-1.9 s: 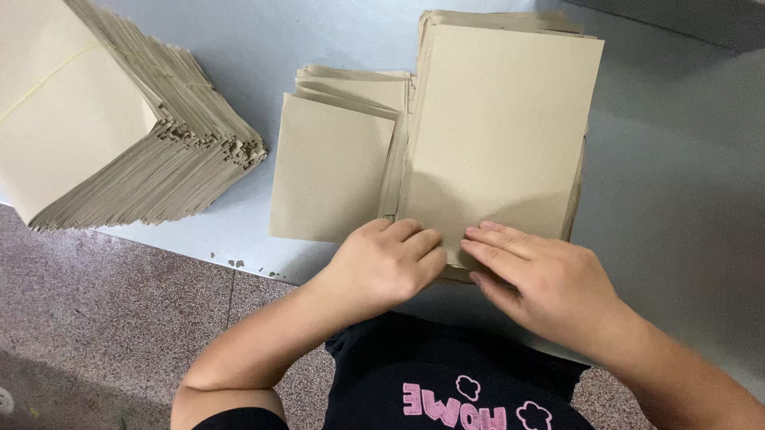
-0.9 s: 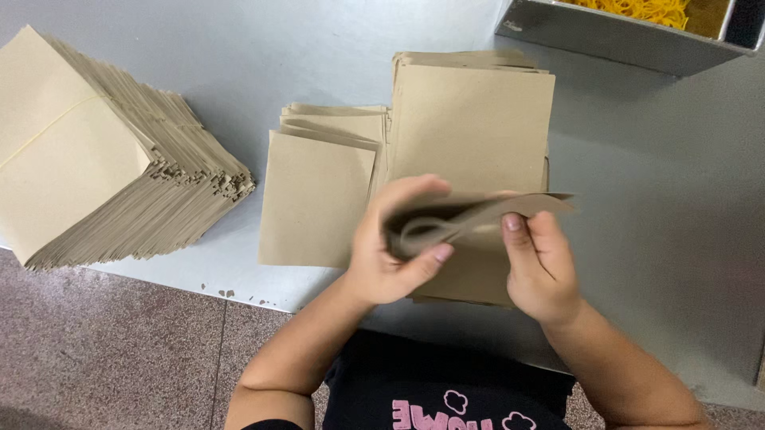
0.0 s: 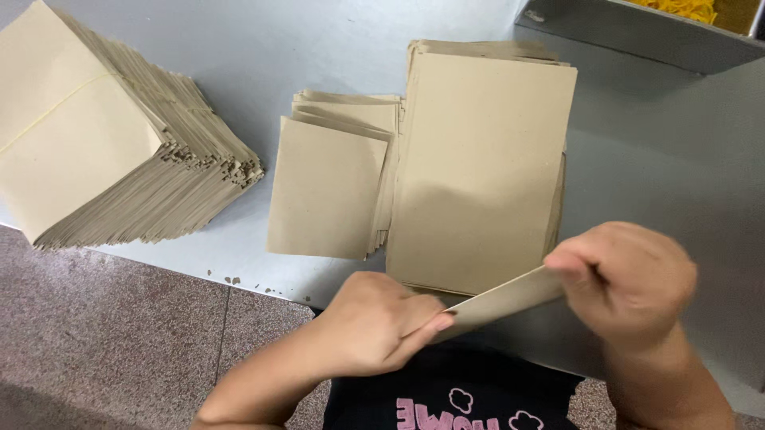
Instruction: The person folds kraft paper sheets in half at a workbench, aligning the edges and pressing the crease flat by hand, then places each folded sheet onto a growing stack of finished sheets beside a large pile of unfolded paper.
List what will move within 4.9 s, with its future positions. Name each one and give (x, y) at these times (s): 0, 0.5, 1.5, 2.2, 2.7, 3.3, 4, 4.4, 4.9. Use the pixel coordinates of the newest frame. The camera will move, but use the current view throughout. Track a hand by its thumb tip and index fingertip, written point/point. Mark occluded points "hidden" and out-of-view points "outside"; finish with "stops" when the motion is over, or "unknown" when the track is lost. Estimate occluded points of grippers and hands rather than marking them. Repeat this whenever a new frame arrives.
kraft paper sheet: (502, 301) (345, 197) (345, 197) (345, 197) (345, 197) (345, 197) (345, 197) (345, 197) hidden
kraft paper sheet: (480, 177) (480, 177) (480, 177) (483, 162) (473, 279) (483, 266) (485, 318) (461, 310) (332, 188)
left hand: (445, 326)/(422, 330) (294, 213)/(267, 190) (409, 281)/(433, 255) (434, 266)/(411, 215) (449, 291)/(464, 261) (423, 261)/(429, 234) (456, 320)/(417, 328) (421, 307)/(398, 296) (356, 236)/(346, 196)
right hand: (534, 248)/(552, 251) (452, 292)/(450, 250) (460, 294)/(452, 245) (473, 266)/(470, 253) (527, 254)/(545, 202) (573, 253)/(564, 243) (537, 255)/(551, 256) (498, 258)/(515, 251) unknown

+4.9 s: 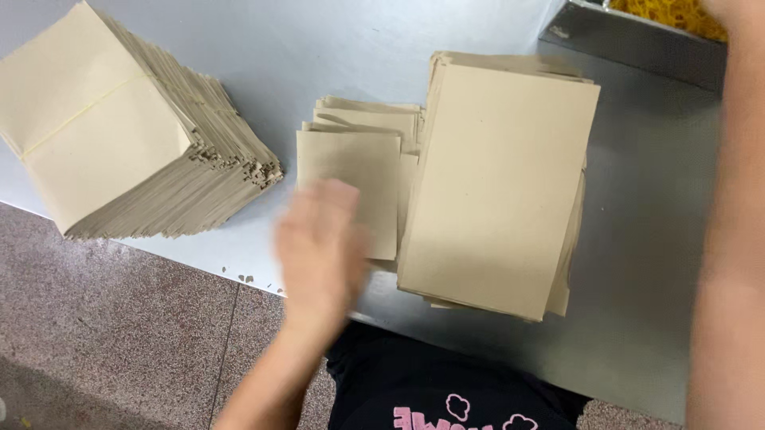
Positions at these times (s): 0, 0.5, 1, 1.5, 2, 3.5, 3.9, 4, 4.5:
kraft paper sheet: (498, 191) (498, 191) (498, 191) (498, 191) (498, 191) (507, 179) (507, 172) (514, 175) (493, 251)
left hand: (368, 241)/(362, 202) (442, 303)/(448, 280) (432, 300)/(448, 277) (437, 288)/(442, 276) (438, 290)/(435, 285) (434, 295)/(439, 275) (443, 272)/(451, 253) (455, 273)/(452, 237) (475, 263)/(467, 232)

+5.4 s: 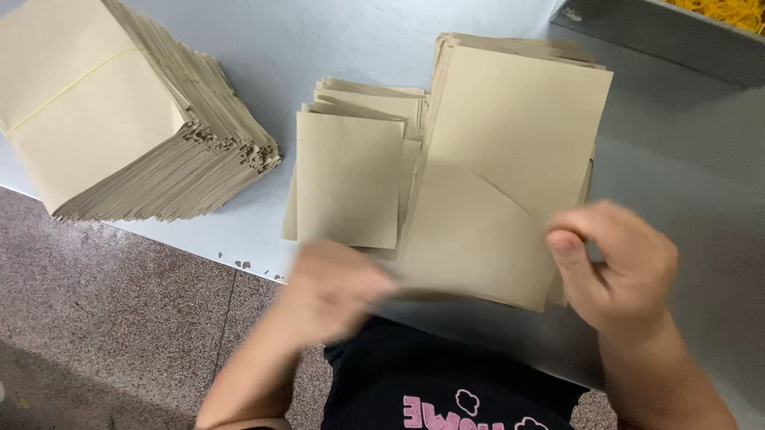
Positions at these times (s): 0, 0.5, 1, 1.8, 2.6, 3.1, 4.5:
kraft paper sheet: (472, 239) (350, 174) (361, 190) (361, 190) (361, 190) (361, 190) hidden
kraft paper sheet: (509, 167) (509, 167) (510, 162) (520, 267) (500, 251) (505, 269) (357, 162)
left hand: (378, 274)/(376, 288) (389, 254)/(388, 227) (423, 280)/(428, 260) (483, 292)/(485, 256) (446, 249)/(448, 239) (461, 275)/(437, 288) (427, 285)/(443, 264)
right hand: (546, 238)/(553, 229) (459, 290)/(461, 254) (463, 280)/(461, 257) (544, 270)/(598, 202) (541, 255)/(552, 227) (549, 198)/(558, 215) (476, 286)/(469, 245)

